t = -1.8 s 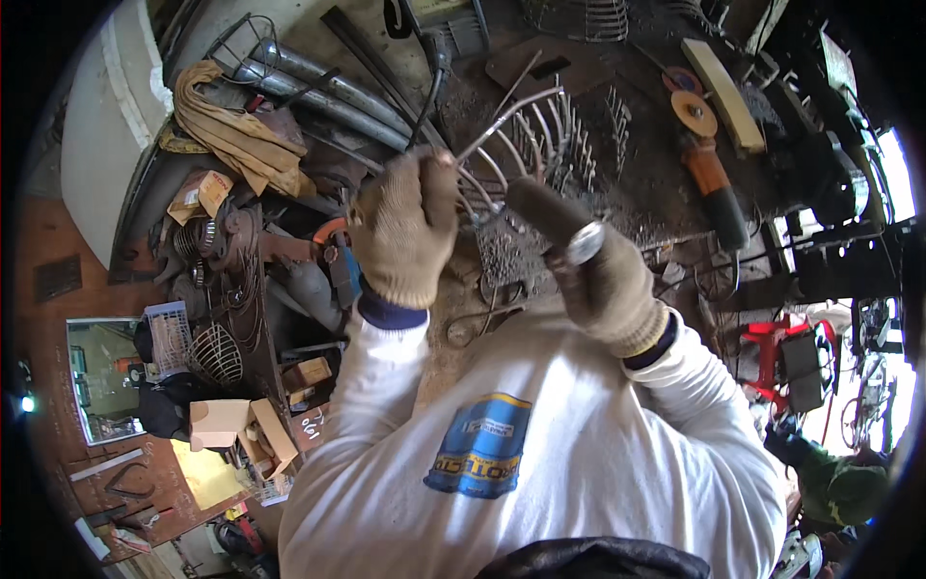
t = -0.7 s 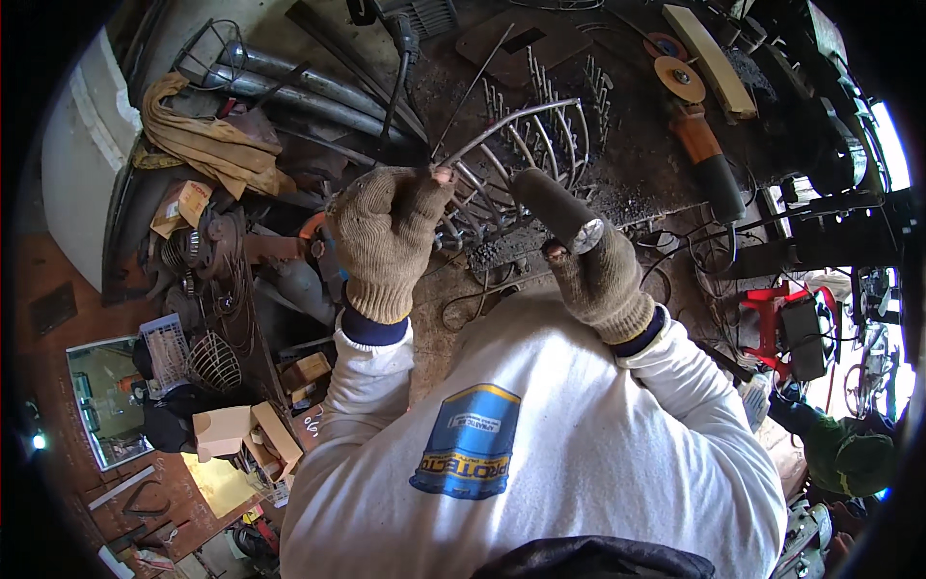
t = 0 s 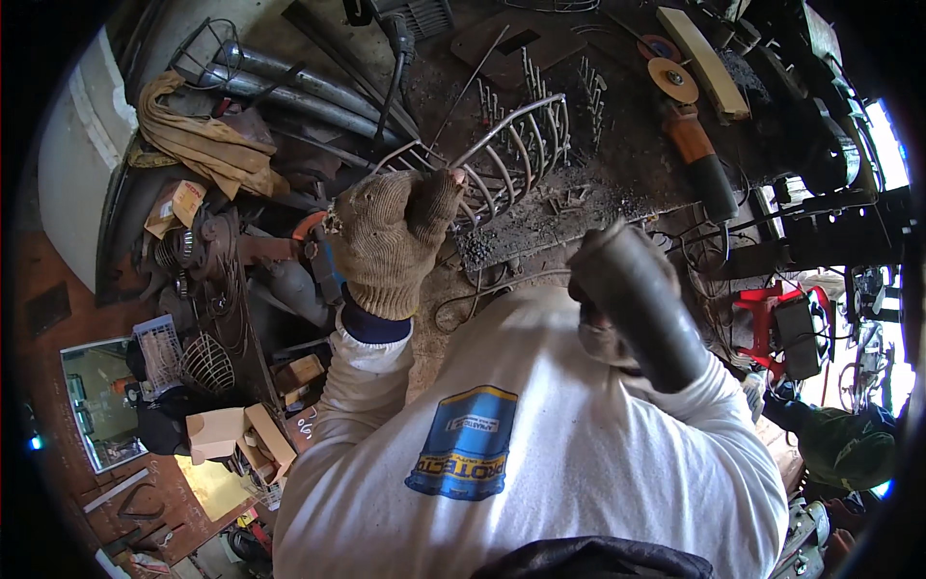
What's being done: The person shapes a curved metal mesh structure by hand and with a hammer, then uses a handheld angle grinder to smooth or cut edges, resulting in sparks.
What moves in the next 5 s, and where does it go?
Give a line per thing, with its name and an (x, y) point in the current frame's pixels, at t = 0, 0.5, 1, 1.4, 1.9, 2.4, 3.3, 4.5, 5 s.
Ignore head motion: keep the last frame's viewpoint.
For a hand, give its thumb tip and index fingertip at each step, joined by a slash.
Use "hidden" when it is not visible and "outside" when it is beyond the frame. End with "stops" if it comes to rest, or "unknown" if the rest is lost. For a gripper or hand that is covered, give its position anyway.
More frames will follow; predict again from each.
curved metal wire mesh guard: (499, 166) (479, 173) (492, 164) (479, 170) (484, 171) (474, 182) (525, 196) (523, 179) (510, 150)
steel hammer with cylindrical head: (634, 307) (581, 204) (521, 222) (548, 201) (518, 221) (613, 178) (630, 152) (635, 125) (553, 228)
left hand: (456, 177)/(417, 188) (417, 164)/(395, 178) (457, 176)/(427, 184) (445, 165)/(414, 191) (450, 167)/(418, 183) (407, 154)/(385, 174) (476, 191)/(455, 188) (466, 217)/(448, 211) (493, 212)/(454, 202)
right hand: (552, 290)/(556, 228) (555, 239)/(571, 204) (558, 253)/(558, 202) (566, 246)/(576, 200) (548, 261)/(558, 202) (595, 217)/(609, 193) (592, 197)/(597, 170) (599, 153)/(605, 152) (570, 258)/(585, 200)

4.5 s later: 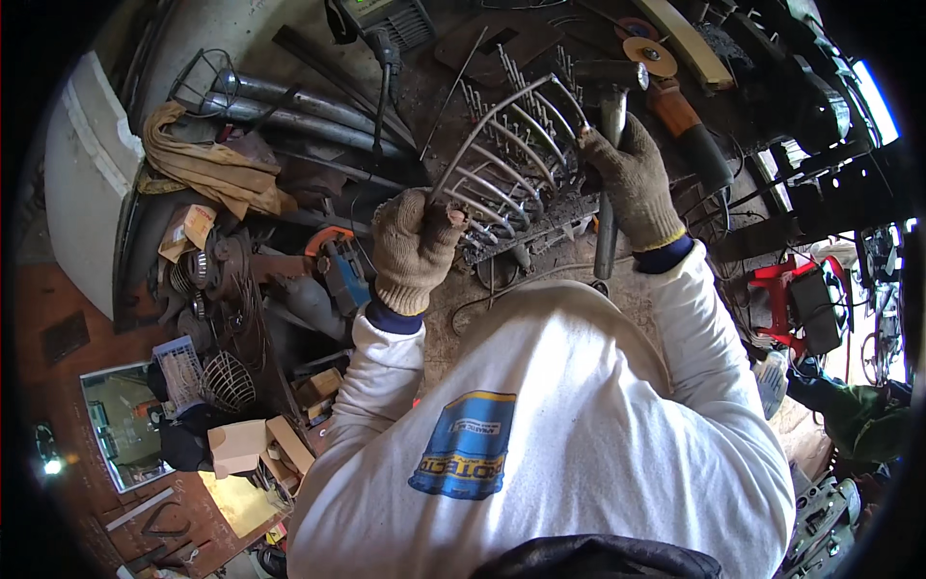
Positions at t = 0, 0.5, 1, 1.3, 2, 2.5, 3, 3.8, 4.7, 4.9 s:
curved metal wire mesh guard: (509, 166) (486, 137) (481, 128) (481, 146) (473, 151) (489, 172) (493, 163) (472, 150) (422, 149) (423, 156)
steel hammer with cylindrical head: (612, 101) (539, 208) (556, 158) (550, 188) (571, 171) (630, 162) (643, 163) (627, 115) (572, 122) (589, 145)
left hand: (457, 208)/(442, 205) (475, 196)/(440, 192) (472, 194)/(435, 191) (474, 187)/(432, 197) (442, 170)/(410, 168) (427, 195)/(416, 193) (425, 178)/(411, 181) (508, 222)/(488, 198) (370, 189)/(337, 148) (363, 201)/(341, 164)
right hand: (579, 133)/(588, 133) (560, 236)/(566, 176) (572, 196)/(588, 144) (565, 229)/(575, 166) (579, 209)/(589, 162) (609, 201)/(614, 183) (622, 195)/(622, 186) (597, 148)/(598, 150) (546, 152)/(556, 155) (571, 174)/(578, 175)

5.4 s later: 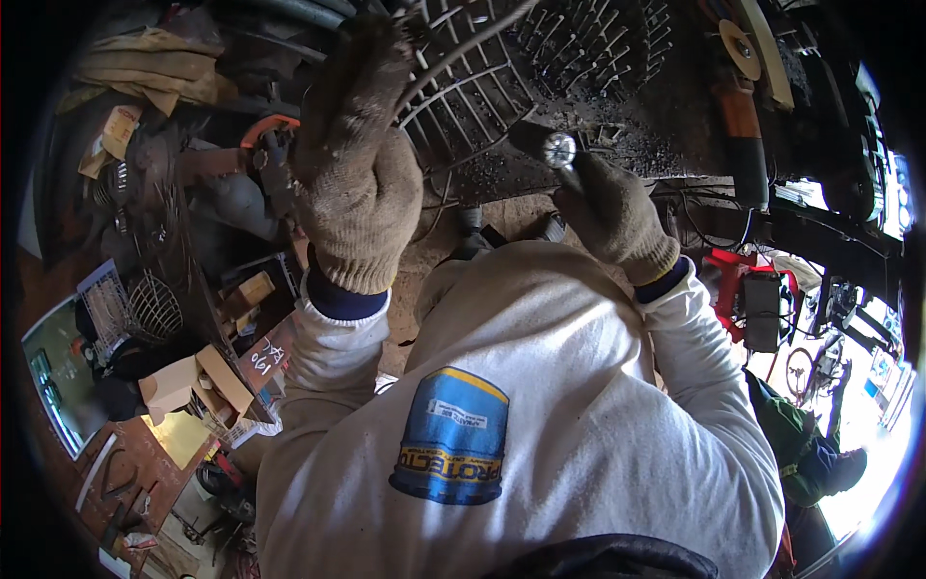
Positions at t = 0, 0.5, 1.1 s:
steel hammer with cylindrical head: (550, 149) (488, 139) (608, 174)
left hand: (369, 119)/(383, 47) (394, 106)/(423, 36) (383, 123)/(378, 73)
right hand: (562, 190)/(562, 164) (521, 179)/(513, 139) (611, 217)/(602, 195)

